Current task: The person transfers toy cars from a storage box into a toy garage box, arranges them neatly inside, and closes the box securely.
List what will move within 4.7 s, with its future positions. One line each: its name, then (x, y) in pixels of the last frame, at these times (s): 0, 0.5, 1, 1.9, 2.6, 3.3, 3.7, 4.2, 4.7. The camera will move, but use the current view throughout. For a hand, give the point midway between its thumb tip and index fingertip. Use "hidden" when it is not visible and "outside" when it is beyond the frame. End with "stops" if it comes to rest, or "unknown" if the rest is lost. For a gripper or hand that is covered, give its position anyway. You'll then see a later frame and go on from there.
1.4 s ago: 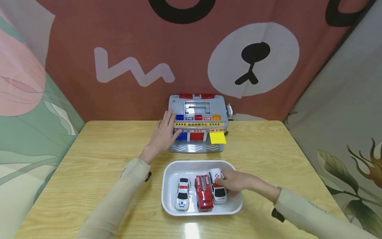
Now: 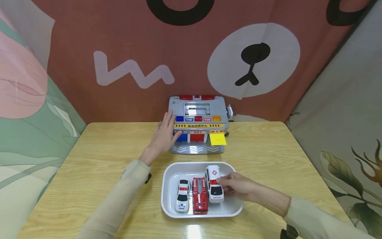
white toy ambulance: (215, 184) (218, 176) (229, 168) (243, 152) (233, 149) (222, 152) (216, 151) stops
right hand: (218, 184) (222, 174) (233, 166) (248, 152) (238, 152) (228, 153) (222, 152) stops

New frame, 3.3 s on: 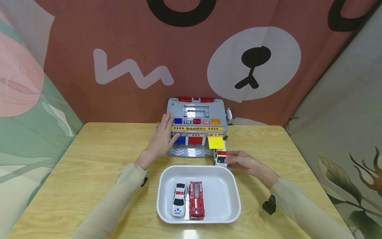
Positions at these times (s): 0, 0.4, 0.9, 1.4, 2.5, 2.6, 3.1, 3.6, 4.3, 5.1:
right hand: (226, 157) (220, 156) (220, 154) (220, 153) (222, 144) (222, 144) (223, 139) (223, 139) (231, 140) (223, 128)

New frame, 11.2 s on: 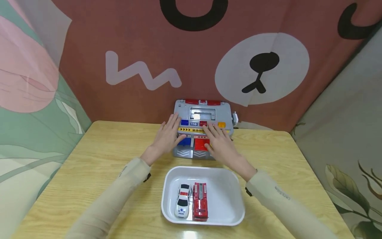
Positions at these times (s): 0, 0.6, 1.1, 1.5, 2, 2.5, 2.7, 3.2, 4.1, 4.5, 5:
red toy fire truck: (200, 201) (200, 201) (200, 201) (200, 201) (200, 200) (203, 197) (205, 195) (205, 190) (222, 171) (233, 162) (240, 153)
right hand: (206, 136) (212, 154) (213, 181) (209, 201) (206, 206) (208, 201) (209, 200) (211, 193) (227, 173) (239, 161) (246, 153)

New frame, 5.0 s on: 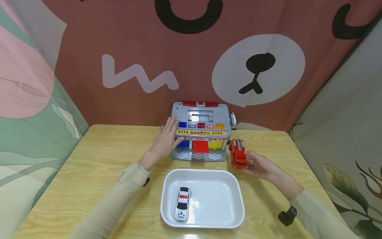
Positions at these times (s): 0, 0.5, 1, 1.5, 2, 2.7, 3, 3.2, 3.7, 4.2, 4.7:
red toy fire truck: (238, 154) (226, 156) (215, 158) (204, 159) (201, 158) (200, 157) (200, 156) (199, 155) (199, 155) hidden hidden
right hand: (244, 154) (232, 158) (220, 162) (209, 159) (206, 156) (205, 156) (205, 158) (205, 156) (209, 153) (210, 143) (210, 142)

